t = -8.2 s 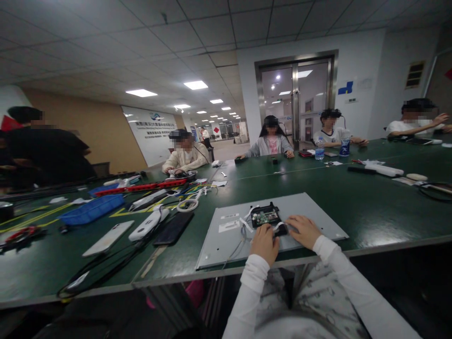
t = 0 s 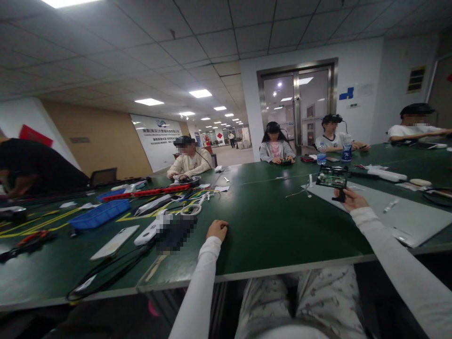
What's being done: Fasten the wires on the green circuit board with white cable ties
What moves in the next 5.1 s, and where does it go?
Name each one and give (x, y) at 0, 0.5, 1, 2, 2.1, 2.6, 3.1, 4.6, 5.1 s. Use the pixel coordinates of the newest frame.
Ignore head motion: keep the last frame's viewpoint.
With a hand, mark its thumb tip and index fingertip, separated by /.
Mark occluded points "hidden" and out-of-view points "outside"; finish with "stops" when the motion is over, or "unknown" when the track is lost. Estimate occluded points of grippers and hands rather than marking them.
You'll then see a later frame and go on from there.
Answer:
green circuit board in black frame with wires: (332, 179) (270, 188) (264, 206) (266, 207) stops
white cable tie: (311, 181) (311, 181) (311, 181) (227, 216) (221, 218) (214, 219) stops
left hand: (224, 227)/(228, 225) (226, 227)/(229, 224) (235, 212)/(240, 213) (225, 211)/(225, 210) (220, 214)/(218, 212) (217, 223)/(214, 216) (215, 221)/(212, 215) (217, 225)/(211, 211) (215, 222)/(213, 219)
right hand: (344, 193)/(346, 187) (284, 200)/(283, 193) (280, 213)/(278, 206) stops

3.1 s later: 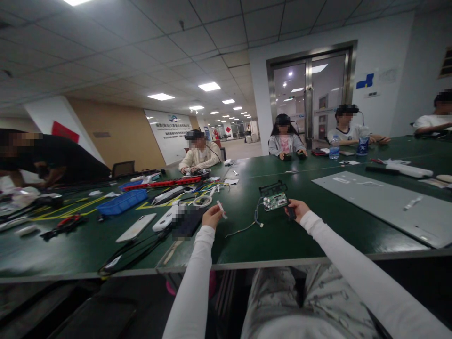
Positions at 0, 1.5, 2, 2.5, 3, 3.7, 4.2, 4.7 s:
green circuit board in black frame with wires: (275, 201) (274, 202) (274, 201) (274, 202) (274, 202) (273, 199) (271, 202) (270, 209)
left hand: (224, 211)/(222, 205) (227, 214)/(221, 201) (225, 212)/(222, 209) (225, 212)/(222, 206) (224, 220)/(225, 212) (244, 203)/(241, 197) (262, 205)/(260, 203) (260, 208)/(258, 208)
right hand: (290, 207)/(287, 200) (289, 207)/(286, 201) (289, 207)/(286, 201) (289, 207)/(286, 201) (290, 208)/(286, 201) (290, 207)/(287, 200) (290, 204)/(285, 199) (327, 201)/(332, 196)

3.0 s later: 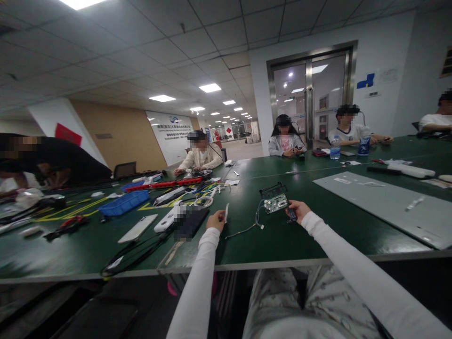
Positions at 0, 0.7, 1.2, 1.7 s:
left hand: (225, 221)/(226, 213) (245, 204)/(242, 198) (263, 205)/(261, 204) (261, 209)/(259, 208)
right hand: (291, 208)/(287, 202) (291, 207)/(288, 201) (291, 205)/(287, 199) (329, 201)/(333, 196)

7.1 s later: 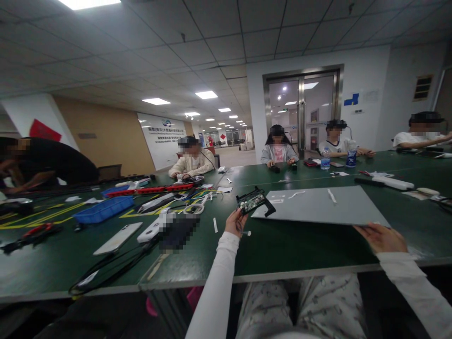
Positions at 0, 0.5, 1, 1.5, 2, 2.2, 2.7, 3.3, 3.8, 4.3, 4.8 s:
green circuit board in black frame with wires: (253, 202) (255, 201) (255, 202) (255, 202) (255, 202) (256, 202) (255, 202) (255, 203) (264, 205) (283, 221) (283, 227)
large gray panel: hidden (301, 217) (289, 228) (287, 224) (289, 223) (290, 224) stops
white cable tie: (332, 196) (332, 196) (332, 196) (332, 196) (332, 196) (332, 196) (332, 196) (332, 196) (332, 196) (312, 202) (298, 206)
left hand: (240, 210)/(239, 209) (241, 209)/(242, 207) (241, 210)/(241, 208) (241, 210)/(241, 207) (241, 209)/(242, 207) (242, 209)/(242, 207) (242, 210)/(241, 208) (242, 210)/(242, 208) (249, 210)/(249, 208) (274, 220)/(272, 218) (257, 216)/(256, 215)

